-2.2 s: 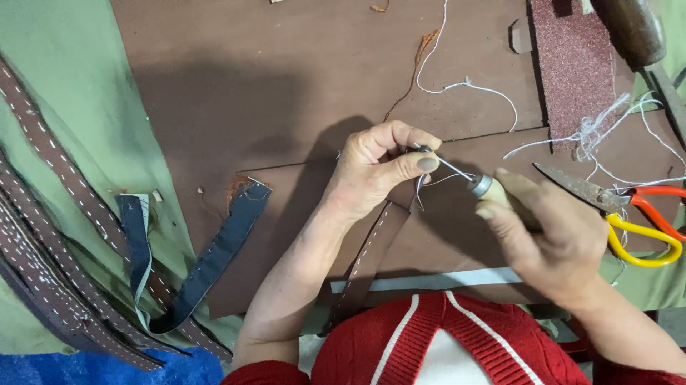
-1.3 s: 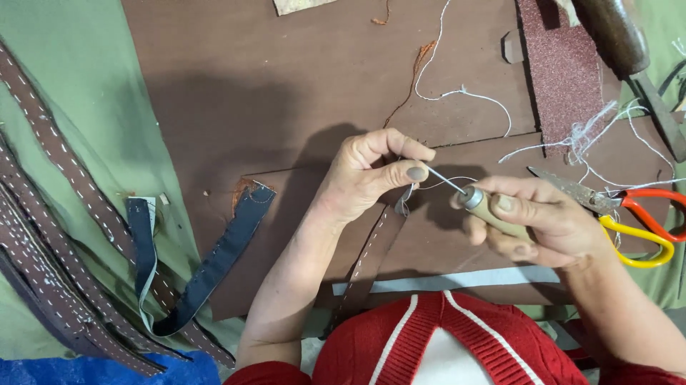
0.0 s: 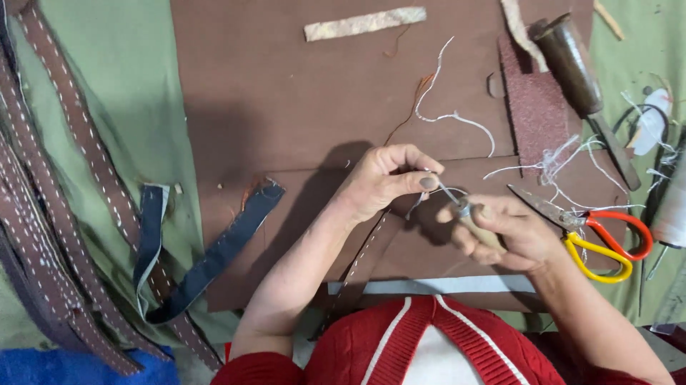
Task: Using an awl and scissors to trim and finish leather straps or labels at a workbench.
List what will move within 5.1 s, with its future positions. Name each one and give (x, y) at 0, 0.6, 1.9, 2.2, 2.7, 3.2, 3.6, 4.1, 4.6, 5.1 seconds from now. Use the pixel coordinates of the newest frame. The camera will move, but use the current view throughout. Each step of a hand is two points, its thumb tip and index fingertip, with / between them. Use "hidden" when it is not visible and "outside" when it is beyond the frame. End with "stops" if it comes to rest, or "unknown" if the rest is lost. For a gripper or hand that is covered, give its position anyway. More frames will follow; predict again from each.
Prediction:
wooden-handled awl: (469, 216) (467, 192) (467, 195) (470, 197) (476, 213) (452, 195) (443, 190) (435, 193) (440, 195) (490, 182)
brown stitched leather strap: (373, 244) (378, 236) (379, 237) (380, 239) (383, 236) (392, 230) (388, 239) (408, 236) (406, 234) (385, 218)
white stitching thread: (416, 205) (423, 193) (419, 193) (422, 192) (430, 199) (431, 171) (425, 169) (428, 157) (425, 158) (399, 142)
left hand: (434, 182)/(435, 168) (431, 185)/(421, 139) (420, 156)/(417, 152) (416, 155)/(417, 153) (418, 175)/(420, 175) (419, 156)/(418, 146) (430, 159)/(408, 147) (411, 143)/(402, 152) (416, 144)/(405, 156) (365, 122)/(373, 126)
right hand: (480, 213)/(453, 208) (470, 202)/(456, 181) (461, 203)/(463, 181) (457, 205)/(460, 185) (485, 222)/(462, 206) (453, 202)/(442, 182) (432, 201)/(443, 173) (447, 193)/(431, 187) (438, 207)/(434, 186) (490, 193)/(486, 171)

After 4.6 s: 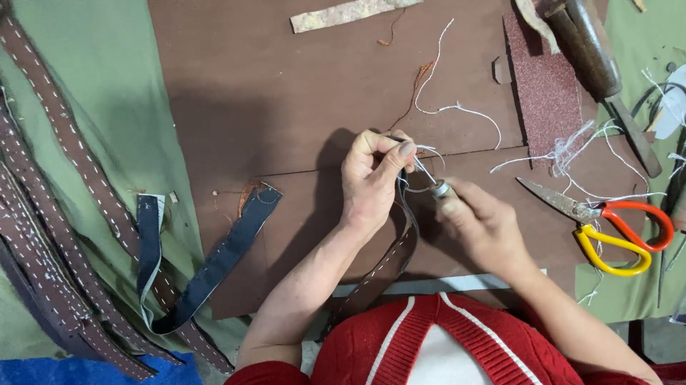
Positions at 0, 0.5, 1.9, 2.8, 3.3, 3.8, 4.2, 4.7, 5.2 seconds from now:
wooden-handled awl: (443, 192) (495, 178) (450, 126) (439, 177) (437, 178) (440, 181) (442, 181) (442, 183) (448, 191)
brown stitched leather strap: (407, 237) (384, 221) (381, 221) (390, 229) (393, 231) stops
white stitching thread: (424, 156) (396, 140) (404, 131) (390, 189) (392, 189) (391, 189) (391, 190) (389, 189) (390, 209)
left hand: (414, 141)/(404, 154) (359, 121)/(368, 124) (395, 135)/(373, 106) (371, 138)/(369, 120) (375, 142)/(377, 122) (375, 142)/(377, 129) (373, 144)/(377, 131) (379, 148)/(384, 135) (389, 156)/(393, 143)
right hand: (441, 205)/(436, 183) (496, 190)/(491, 166) (415, 143)/(436, 115) (434, 194)/(434, 158) (431, 193)/(431, 155) (433, 197)/(435, 160) (434, 196)/(438, 160) (434, 199)/(436, 162) (449, 205)/(432, 176)

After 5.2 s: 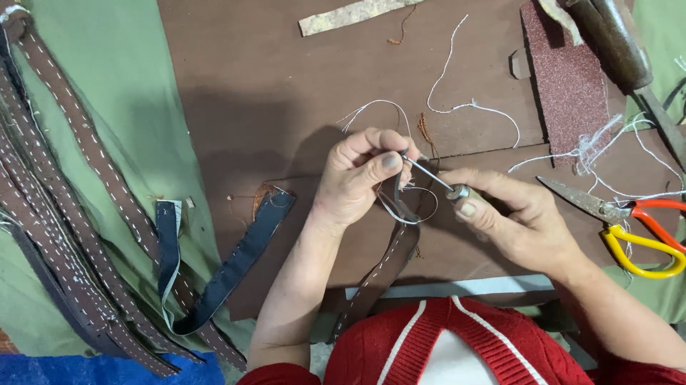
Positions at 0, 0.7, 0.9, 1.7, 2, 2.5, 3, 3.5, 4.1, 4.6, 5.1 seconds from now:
wooden-handled awl: (461, 195) (467, 194) (466, 183) (442, 180) (444, 174) (437, 171) (431, 167) (431, 168) (432, 178) (431, 177) (430, 173)
left hand: (399, 160)/(403, 147) (414, 171)/(411, 160) (411, 161)/(406, 152) (401, 161)/(395, 151) (406, 150)/(401, 142) (402, 147)/(397, 139) (395, 143)/(390, 139) (394, 144)/(390, 137) (394, 143)/(390, 137) (393, 142)/(389, 138) (397, 155)/(394, 145)
right hand: (462, 209)/(444, 179) (473, 202)/(447, 192) (457, 192)/(463, 157) (443, 190)/(424, 185) (438, 187)/(424, 176) (436, 178)/(424, 178) (426, 173)/(414, 166) (419, 176)/(416, 166) (429, 162)/(424, 173) (427, 158)/(419, 171) (431, 177)/(416, 172)

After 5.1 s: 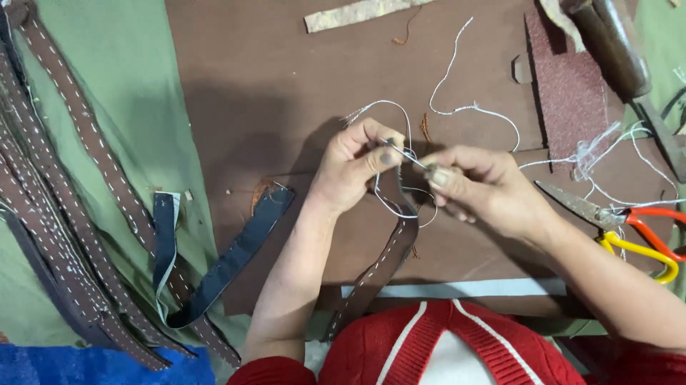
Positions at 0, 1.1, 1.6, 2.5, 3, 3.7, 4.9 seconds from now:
wooden-handled awl: (432, 171) (448, 185) (445, 179) (457, 177) (454, 181) (447, 196) (477, 242)
brown stitched leather strap: (403, 233) (396, 237) (390, 232) (389, 233) (388, 233) (390, 239) (379, 262)
white stitching thread: (397, 212) (401, 209) (400, 205) (393, 182) (389, 192) (383, 209) (412, 227)
left hand: (400, 152)/(397, 142) (405, 159)/(405, 147) (409, 151)/(407, 142) (385, 135)/(389, 132) (389, 141)/(396, 141) (395, 147)/(389, 154) (440, 175)/(438, 176)
right hand: (434, 175)/(418, 170) (443, 201)/(451, 197) (429, 191)/(450, 171) (467, 186)/(447, 178) (456, 190)/(445, 195) (454, 200)/(438, 206) (488, 225)/(460, 257)

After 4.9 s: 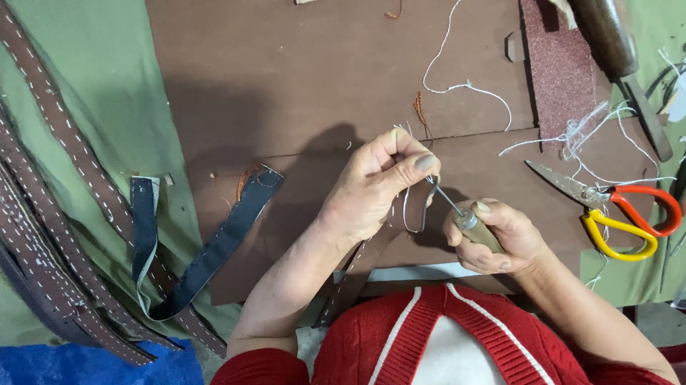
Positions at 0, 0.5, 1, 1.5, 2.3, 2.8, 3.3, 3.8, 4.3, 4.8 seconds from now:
wooden-handled awl: (468, 224) (467, 228) (469, 215) (457, 196) (449, 198) (471, 168) (456, 170) (479, 159) (535, 123) hidden
brown stitched leather strap: (373, 246) (372, 251) (373, 247) (386, 231) (378, 222) (390, 220) (391, 223) (391, 223) (396, 224) (392, 212)
white stitching thread: (406, 210) (407, 211) (405, 210) (414, 190) (404, 167) (415, 154) (416, 153) (425, 152) (462, 125) (488, 81)
left hand: (434, 155)/(432, 157) (433, 159)/(431, 162) (427, 160)/(423, 165) (411, 128)/(410, 123) (381, 108)/(380, 117) (397, 120)/(391, 108) (397, 124)/(394, 113) (410, 131)/(406, 125) (419, 139)/(415, 134) (394, 122)/(389, 93)
right hand: (479, 207)/(451, 240) (481, 216)/(453, 237) (477, 223)/(463, 214) (455, 211)/(449, 196) (458, 194)/(452, 211) (475, 176)/(460, 174) (455, 184)/(451, 176) (480, 173)/(475, 161) (541, 134)/(532, 125) (644, 133)/(642, 173)

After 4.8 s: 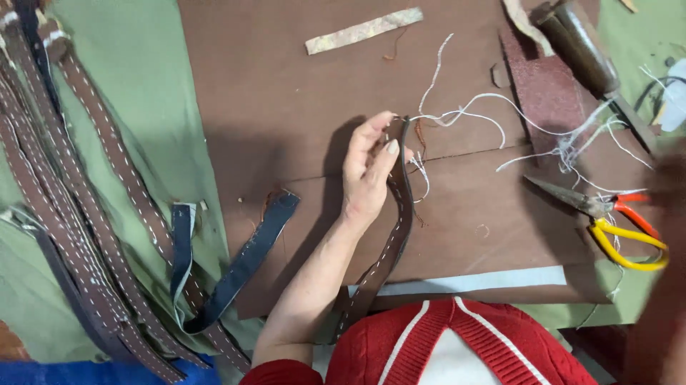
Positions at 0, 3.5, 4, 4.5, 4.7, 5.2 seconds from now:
white stitching thread: (472, 105) (449, 108) (449, 108) (449, 108) (449, 108) (447, 118)
right hand: (636, 143)/(640, 180) (488, 178)/(488, 168) (481, 175)/(481, 166) (480, 175)/(483, 167) (482, 175)/(483, 167) (490, 174)/(490, 167)

